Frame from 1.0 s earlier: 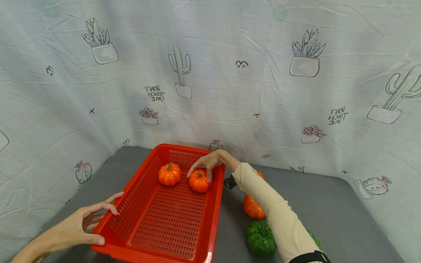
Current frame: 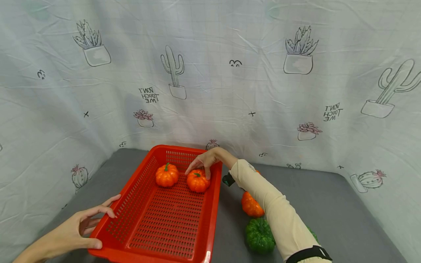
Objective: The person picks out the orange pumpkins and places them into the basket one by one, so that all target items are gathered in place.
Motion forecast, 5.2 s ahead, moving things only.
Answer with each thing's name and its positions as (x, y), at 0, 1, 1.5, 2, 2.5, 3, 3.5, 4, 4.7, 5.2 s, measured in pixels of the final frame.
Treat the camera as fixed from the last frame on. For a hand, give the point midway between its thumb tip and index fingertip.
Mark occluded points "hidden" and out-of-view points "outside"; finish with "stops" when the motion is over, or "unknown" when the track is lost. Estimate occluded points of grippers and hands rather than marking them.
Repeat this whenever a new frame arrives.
right hand: (193, 178) (199, 165) (216, 148) (248, 164) (256, 172) (255, 176) (252, 177) (251, 174) (260, 169) (258, 165)

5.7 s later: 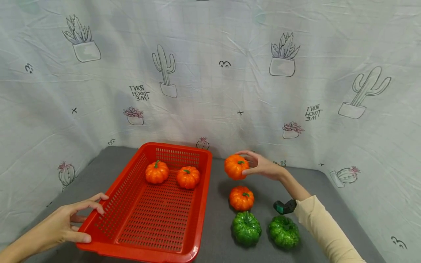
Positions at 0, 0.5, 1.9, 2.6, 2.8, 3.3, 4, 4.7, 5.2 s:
orange pumpkin: (236, 167) (231, 168) (198, 172) (171, 173) (160, 176) (142, 181) (139, 190) (136, 202) (139, 204)
right hand: (238, 165) (232, 165) (192, 170) (163, 171) (152, 173) (134, 178) (132, 189) (129, 202) (133, 204)

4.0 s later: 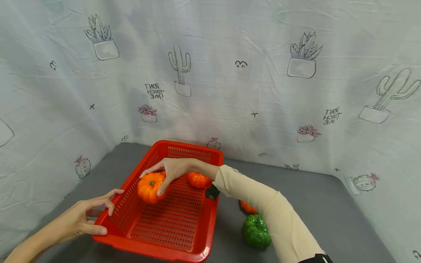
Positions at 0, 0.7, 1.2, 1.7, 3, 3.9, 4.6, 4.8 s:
orange pumpkin: (153, 188) (149, 199) (152, 201) (154, 203) stops
right hand: (145, 186) (142, 199) (145, 200) (148, 202) (148, 201) stops

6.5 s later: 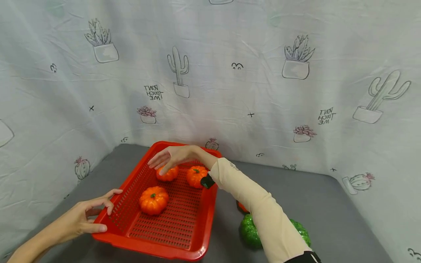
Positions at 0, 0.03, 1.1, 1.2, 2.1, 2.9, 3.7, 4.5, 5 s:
orange pumpkin: (243, 207) (243, 207) (243, 207) (243, 207) (243, 207) (243, 207) (243, 207) (251, 191) (251, 179)
right hand: (152, 170) (153, 168) (205, 161) (211, 166) (251, 183) (242, 194) (246, 200) (247, 200) (246, 188)

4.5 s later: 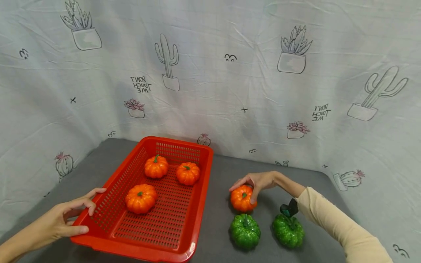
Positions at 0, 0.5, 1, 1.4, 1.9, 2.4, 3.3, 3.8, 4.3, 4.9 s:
orange pumpkin: (243, 199) (244, 187) (242, 182) (239, 176) (231, 177) (197, 186) (167, 193) (167, 196) (167, 202) (166, 205)
right hand: (239, 199) (238, 187) (235, 182) (231, 172) (221, 172) (187, 181) (160, 192) (161, 198) (163, 205) (162, 208)

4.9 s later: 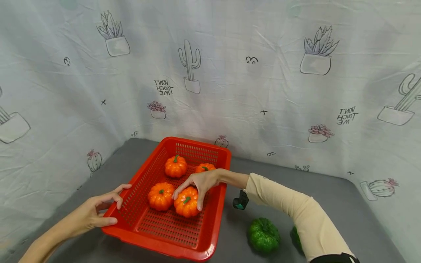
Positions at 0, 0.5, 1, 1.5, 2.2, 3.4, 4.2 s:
orange pumpkin: (188, 202) (191, 205) (192, 205) (192, 205) (192, 206) (193, 205) (197, 204)
right hand: (183, 205) (186, 209) (187, 209) (187, 210) (187, 210) (188, 210) (191, 205)

